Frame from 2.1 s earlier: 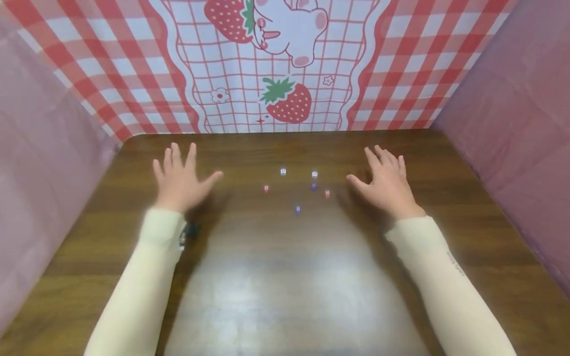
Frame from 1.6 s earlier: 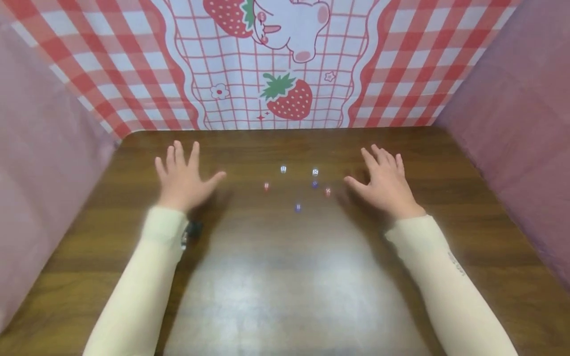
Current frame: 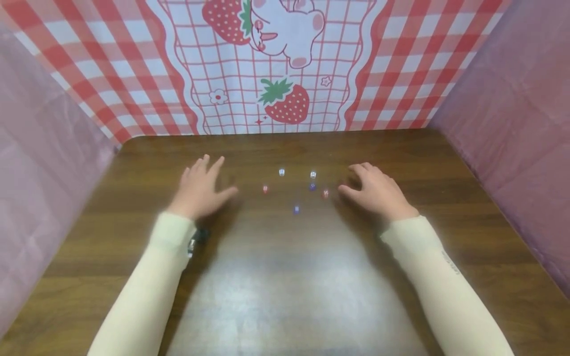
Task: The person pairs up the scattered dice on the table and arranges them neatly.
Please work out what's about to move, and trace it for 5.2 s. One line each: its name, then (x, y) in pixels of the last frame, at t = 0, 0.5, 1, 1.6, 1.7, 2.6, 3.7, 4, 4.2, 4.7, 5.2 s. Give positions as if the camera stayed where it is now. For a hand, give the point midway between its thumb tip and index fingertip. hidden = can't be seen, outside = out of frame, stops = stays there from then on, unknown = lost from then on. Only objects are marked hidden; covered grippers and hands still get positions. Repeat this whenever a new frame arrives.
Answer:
small red die: (265, 189) (265, 189) (265, 189) (265, 189) (265, 189) (262, 203) (274, 209) (275, 208) (275, 208) (272, 210) (271, 213)
small red die: (326, 194) (326, 194) (326, 194) (326, 194) (326, 194) (321, 207) hidden hidden hidden hidden hidden
small blue die: (297, 209) (297, 209) (297, 209) (297, 209) (297, 209) (297, 209) (305, 197) (307, 193) (309, 187) stops
left hand: (236, 173) (241, 179) (246, 188) (266, 190) (268, 190) (269, 203) (280, 210) (283, 209) (283, 209) (279, 211) (278, 214)
right hand: (350, 180) (348, 181) (346, 188) (333, 195) (332, 195) (327, 208) (304, 221) (312, 210) (317, 203) (324, 208) (324, 213)

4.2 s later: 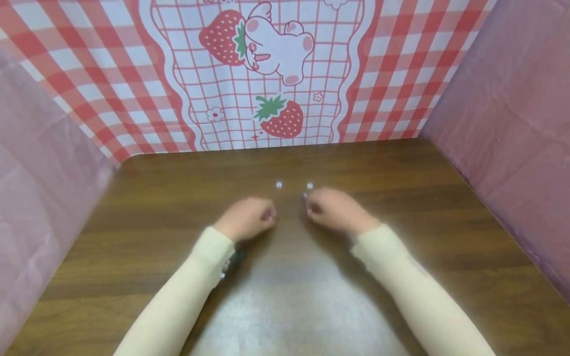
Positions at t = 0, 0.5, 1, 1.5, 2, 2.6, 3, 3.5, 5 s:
small red die: (273, 219) (269, 221) (268, 223) (267, 224) (267, 227) (267, 230) (268, 232) (268, 234) (272, 237)
small red die: hidden hidden hidden (315, 221) (313, 223) (315, 225) (315, 227) (315, 231) (317, 237)
left hand: (280, 219) (276, 222) (275, 225) (274, 227) (275, 230) (273, 231) (273, 234) (274, 237) (277, 240)
right hand: (313, 213) (320, 217) (320, 222) (318, 223) (316, 222) (321, 227) (320, 230) (321, 233) (325, 240)

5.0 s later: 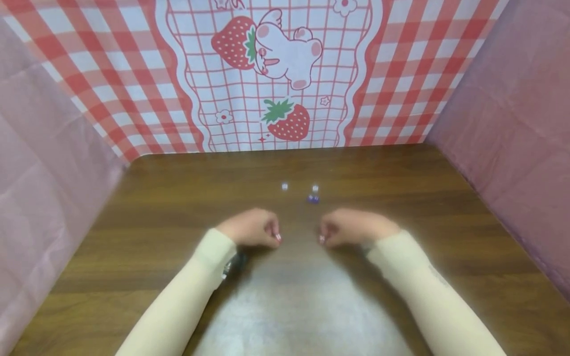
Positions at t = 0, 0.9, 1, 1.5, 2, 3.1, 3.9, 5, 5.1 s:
small red die: (278, 237) (282, 238) (283, 239) (286, 241) (287, 240) (287, 245) (289, 247) stops
small red die: (322, 238) (317, 233) (316, 233) (316, 235) (315, 237) (312, 242) (308, 245) stops
left hand: (283, 241) (288, 242) (290, 243) (292, 244) (293, 243) (293, 247) (295, 251) stops
right hand: (330, 241) (324, 236) (323, 236) (322, 237) (321, 238) (320, 243) (316, 247) stops

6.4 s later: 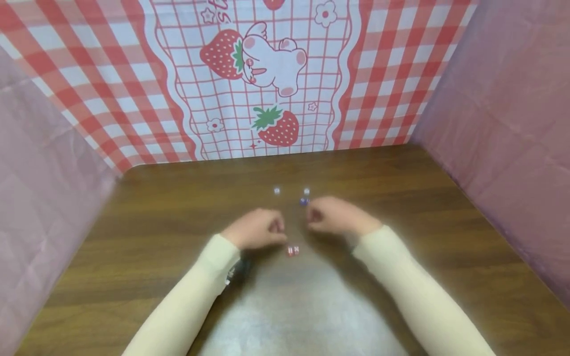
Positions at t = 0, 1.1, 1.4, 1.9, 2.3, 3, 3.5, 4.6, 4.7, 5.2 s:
small blue die: (303, 202) (303, 202) (299, 202) (293, 203) (288, 204) (284, 209) (285, 212) stops
left hand: (292, 235) (307, 203) (309, 203) (304, 201) (296, 203) (290, 210) (291, 213) stops
right hand: (313, 226) (310, 201) (307, 201) (306, 201) (310, 203) (312, 208) (313, 209) stops

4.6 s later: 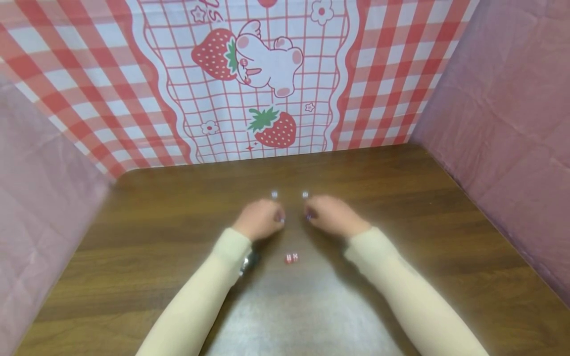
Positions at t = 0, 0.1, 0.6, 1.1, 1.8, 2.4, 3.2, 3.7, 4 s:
small blue die: (309, 216) (309, 216) (309, 216) (310, 217) (306, 221) (297, 220) (292, 222) stops
right hand: (311, 217) (311, 217) (312, 217) (315, 218) (311, 220) (303, 221) (298, 222) stops

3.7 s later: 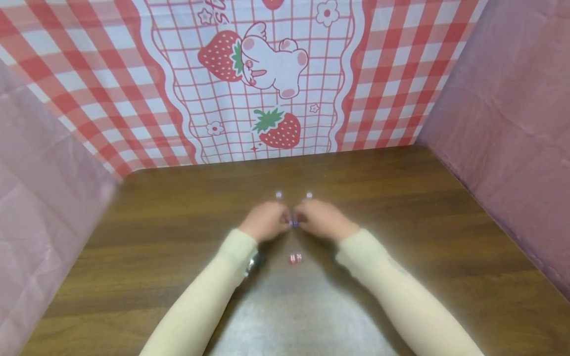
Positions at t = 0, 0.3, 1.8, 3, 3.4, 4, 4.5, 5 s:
left hand: (295, 223) (296, 224) (289, 219) (282, 197) (284, 197) (284, 198) (282, 199) (281, 202)
right hand: (301, 223) (301, 223) (308, 217) (315, 196) stops

